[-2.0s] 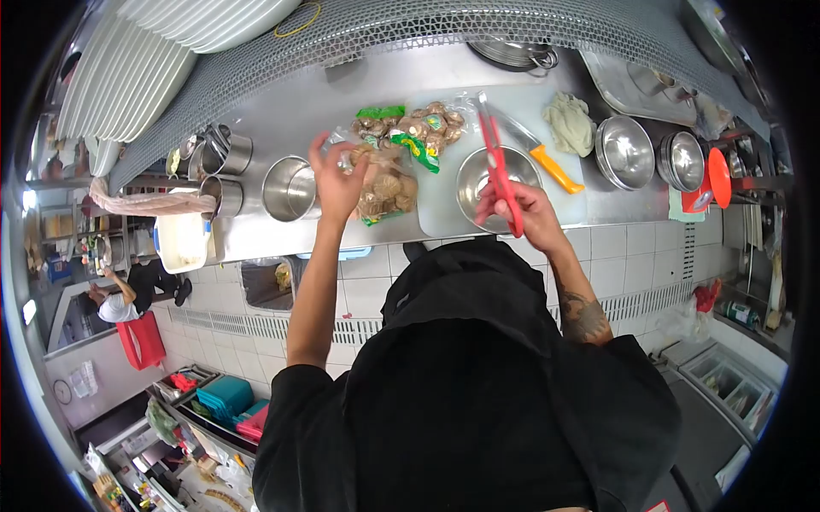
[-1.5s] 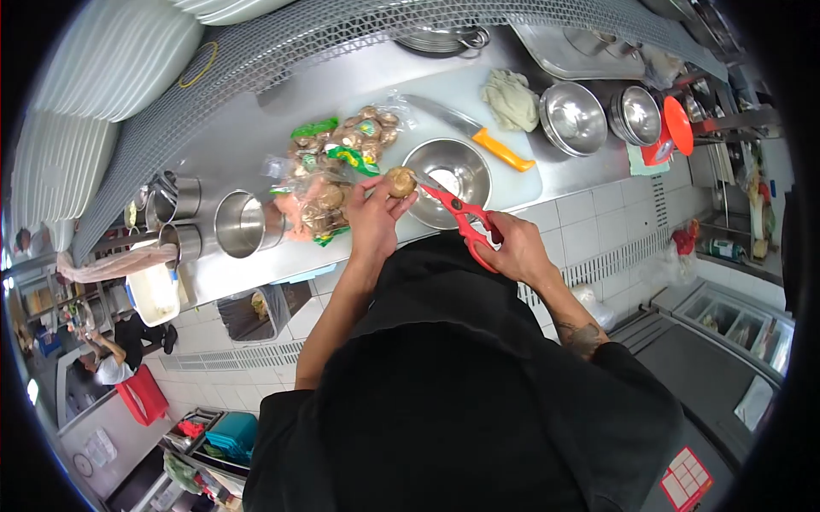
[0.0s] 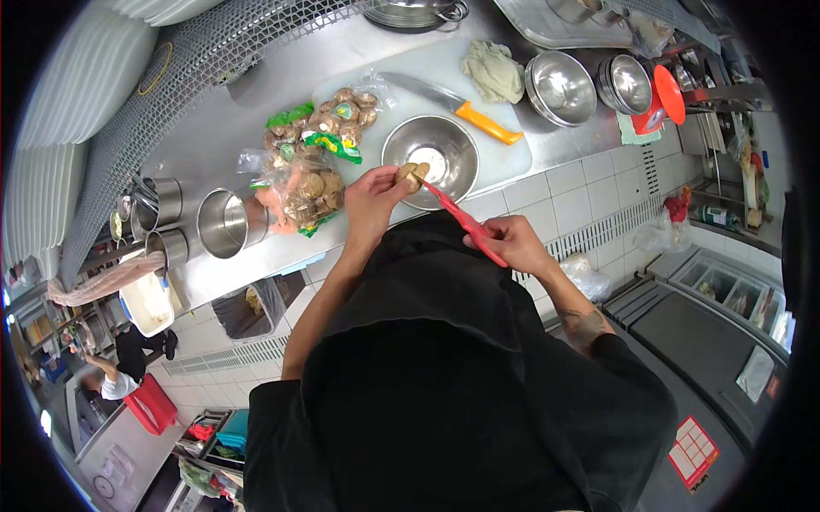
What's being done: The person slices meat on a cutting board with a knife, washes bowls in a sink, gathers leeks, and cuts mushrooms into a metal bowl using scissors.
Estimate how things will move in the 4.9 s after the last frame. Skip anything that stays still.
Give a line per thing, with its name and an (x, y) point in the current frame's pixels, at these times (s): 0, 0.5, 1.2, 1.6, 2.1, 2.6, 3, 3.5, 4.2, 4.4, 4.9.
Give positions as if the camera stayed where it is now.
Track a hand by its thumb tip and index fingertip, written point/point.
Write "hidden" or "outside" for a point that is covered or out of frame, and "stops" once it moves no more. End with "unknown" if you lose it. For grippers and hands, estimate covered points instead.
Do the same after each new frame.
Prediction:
red kitchen scissors: (459, 215) (453, 217) (258, 259) (315, 217) (478, 153) (502, 152) (495, 130) (487, 117) (473, 195) (487, 205) (498, 214)
deep steel pot: (228, 223) (228, 223) (228, 223) (228, 223) (222, 198) (422, 98) (431, 66) stops
steel mixing bowl: (430, 161) (430, 161) (430, 161) (430, 161) (428, 167) (458, 187) (449, 162) stops
open clear plastic mushroom bag: (307, 193) (307, 193) (307, 193) (307, 193) (307, 193) (307, 193) (307, 193) (310, 201) (329, 191) stops
brown shiitake mushroom: (410, 177) (386, 170) (216, 255) hidden hidden hidden hidden hidden hidden hidden hidden
brown shiitake mushroom: hidden hidden hidden hidden hidden hidden hidden hidden (411, 148) (441, 166) (442, 175)
left hand: (407, 183)/(398, 170) (373, 176)/(369, 166) (208, 264)/(211, 257) (200, 247)/(193, 251) (207, 238)/(215, 242) (384, 91)/(381, 103) (374, 107)/(372, 112) (294, 186)/(297, 178) (411, 155)/(403, 130) (444, 176)/(435, 153) (437, 173)/(435, 161)
right hand: (474, 239)/(487, 242) (458, 242)/(463, 245) (268, 274)/(296, 265) (320, 237)/(348, 230) (469, 180)/(479, 185) (495, 181)/(500, 188) (494, 153)/(498, 157) (501, 159)/(504, 114) (488, 231)/(492, 184) (502, 241)/(504, 195) (512, 244)/(511, 205)

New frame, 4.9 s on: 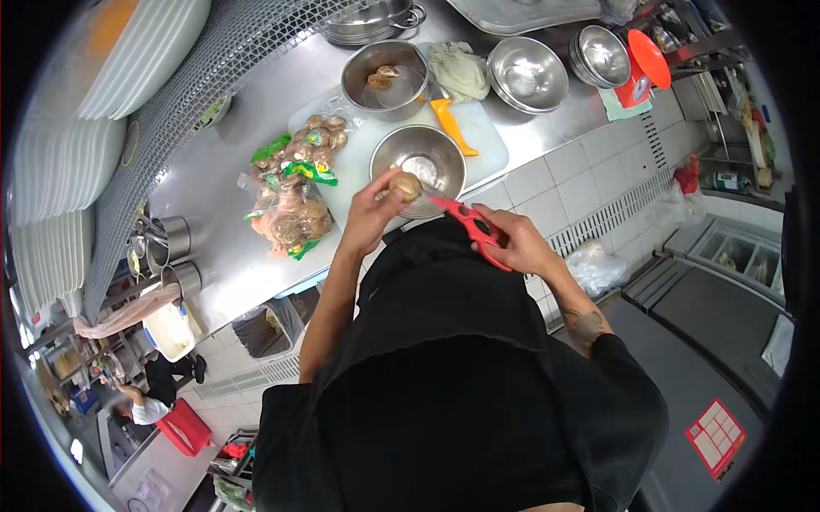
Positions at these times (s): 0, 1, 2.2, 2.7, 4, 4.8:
red kitchen scissors: (464, 218) (440, 133) (414, 205) (444, 214) (448, 198) (429, 196)
brown shiitake mushroom: (405, 187) (373, 81) hidden hidden hidden hidden
brown shiitake mushroom: hidden hidden (320, 170) (401, 183) hidden hidden
left hand: (397, 186)/(398, 174) (357, 76)/(351, 76) (307, 175)/(314, 162) (398, 181)/(404, 177) (297, 203)/(298, 189) (266, 204)/(267, 187)
right hand: (482, 246)/(477, 206) (435, 145)/(434, 133) (429, 236)/(425, 193) (461, 244)/(461, 209) (454, 221)/(459, 189) (442, 222)/(443, 187)

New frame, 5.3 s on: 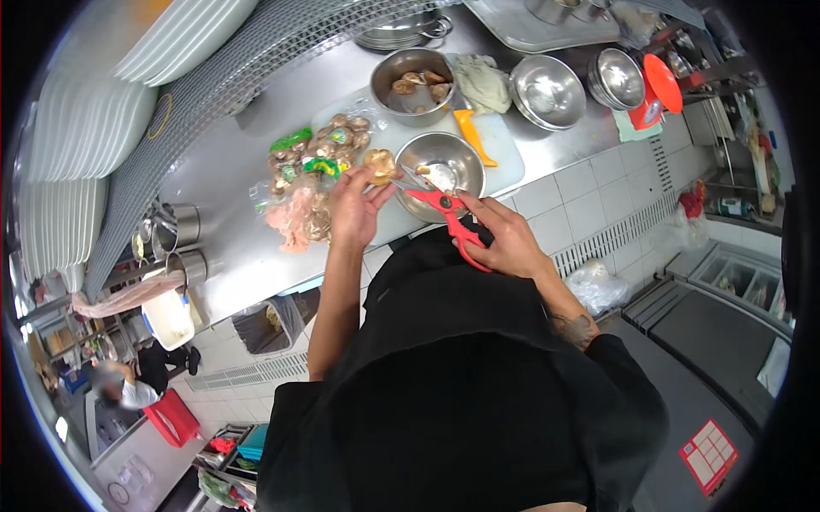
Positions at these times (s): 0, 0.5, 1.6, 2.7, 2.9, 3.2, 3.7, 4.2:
red kitchen scissors: (447, 209) (467, 212) (465, 227) (449, 137) (478, 138) (504, 166) (462, 172) (444, 179)
open clear plastic mushroom bag: (311, 215) (311, 215) (311, 215) (311, 215) (311, 215) (311, 215) (320, 223) (291, 212)
brown shiitake mushroom: (379, 165) (423, 166) (419, 206) (398, 92) hidden hidden hidden hidden
left hand: (367, 169)/(367, 166) (413, 172)/(405, 155) (410, 190)/(422, 196) (395, 89)/(392, 89) (369, 92)/(373, 95) (281, 192)/(285, 188) (328, 220)/(333, 199) (287, 207)/(270, 191)
right hand: (466, 243)/(465, 193) (473, 245)/(479, 204) (483, 252)/(477, 211) (446, 152)/(443, 142) (471, 145)/(469, 137) (497, 174)/(497, 168) (455, 181)/(457, 170) (439, 199)/(444, 177)

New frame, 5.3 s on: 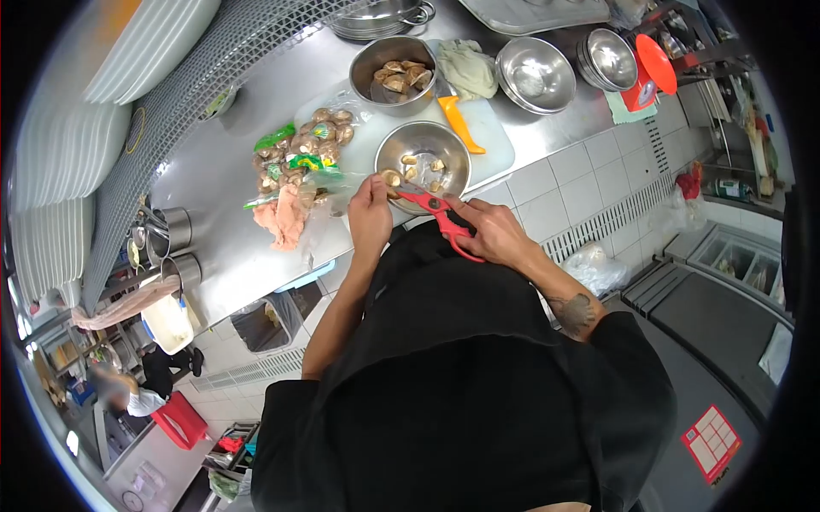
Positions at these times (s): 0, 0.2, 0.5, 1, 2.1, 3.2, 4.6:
red kitchen scissors: (439, 212) (442, 211) (437, 209) (429, 211) (464, 201) (428, 116) (287, 205)
open clear plastic mushroom bag: (318, 200) (320, 198) (315, 211) (315, 216) (315, 207) (315, 207) (294, 244)
brown shiitake mushroom: (388, 182) (391, 182) (383, 183) (375, 184) (316, 185) (379, 71) hidden
left hand: (376, 177)/(384, 176) (376, 176)/(385, 179) (363, 170)/(371, 175) (354, 169)/(366, 181) (326, 188)/(316, 170) (380, 68)/(375, 69) (270, 263)/(277, 254)
right hand: (460, 238)/(451, 194) (462, 238)/(452, 196) (457, 238)/(451, 194) (453, 244)/(446, 198) (468, 231)/(465, 193) (425, 136)/(418, 128) (303, 221)/(293, 197)

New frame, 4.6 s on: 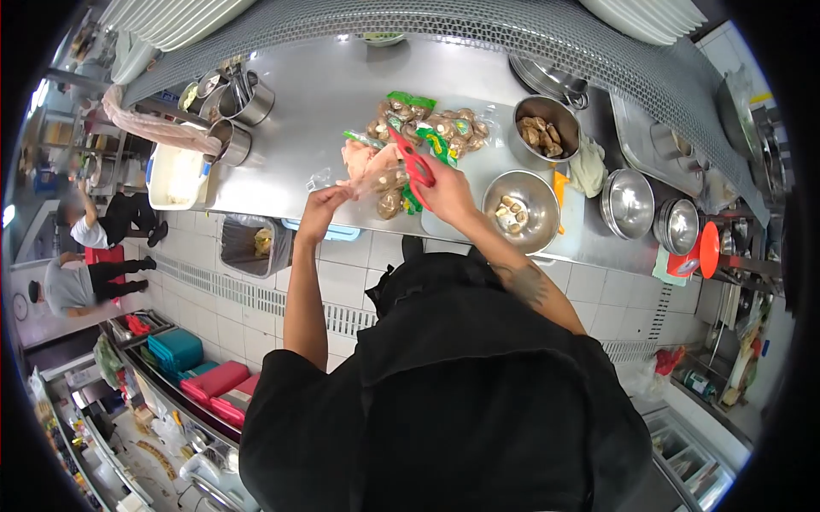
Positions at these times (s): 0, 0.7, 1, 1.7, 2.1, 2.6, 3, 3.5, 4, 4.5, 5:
red kitchen scissors: (410, 160) (387, 167) (390, 168) (393, 162) (413, 167) (522, 248) (536, 263) (530, 260) (546, 264) (564, 206) (575, 181)
open clear plastic mushroom bag: (387, 195) (376, 208) (379, 207) (371, 194) (392, 185) stops
brown shiitake mushroom: hidden hidden hidden (338, 193) (317, 196) (482, 192) (518, 217) (502, 216) (497, 197) (561, 148) (545, 126)
left hand: (345, 195)/(354, 192) (389, 216)/(375, 209) (396, 225)/(371, 205) (339, 196)/(332, 195) (310, 197)/(309, 193) (484, 213)/(486, 169) (512, 239)/(520, 201) (500, 231)/(503, 204) (496, 200)/(501, 180) (551, 147)/(545, 136) (545, 117)/(538, 115)
right hand: (414, 183)/(419, 158) (393, 189)/(401, 158) (394, 188)/(403, 156) (393, 185)/(408, 154) (410, 193)/(428, 160) (531, 288)/(545, 244) (537, 297)/(556, 262) (533, 289)/(546, 258) (541, 285)/(552, 254) (562, 211)/(552, 190) (571, 190)/(560, 189)

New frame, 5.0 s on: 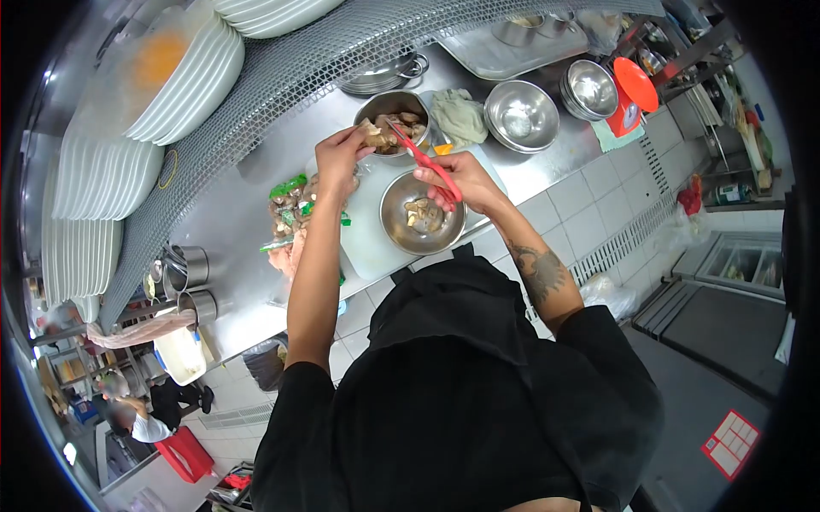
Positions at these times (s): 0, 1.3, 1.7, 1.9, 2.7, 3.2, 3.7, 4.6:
red kitchen scissors: (423, 160) (338, 271) (345, 278) (396, 258) (458, 256) (426, 222) (461, 188) (357, 247)
open clear plastic mushroom bag: (284, 271) (284, 271) (284, 271) (284, 271) (284, 271) (284, 271) (284, 271) (303, 287)
brown shiitake mushroom: hidden (278, 295) (293, 263) (347, 240) (396, 226) (388, 175) hidden hidden
left hand: (362, 128)/(362, 128) (275, 298)/(274, 293) (283, 274)/(284, 264) (351, 249)/(342, 243) (394, 230)/(389, 216) (377, 183)/(375, 175) (347, 169)/(356, 167) (306, 270)/(307, 265)
right hand: (419, 174)/(419, 175) (337, 282)/(347, 274) (379, 296)/(353, 260) (421, 283)/(405, 242) (469, 280)/(463, 244) (421, 237)/(416, 211) (452, 194)/(452, 187) (356, 262)/(357, 240)

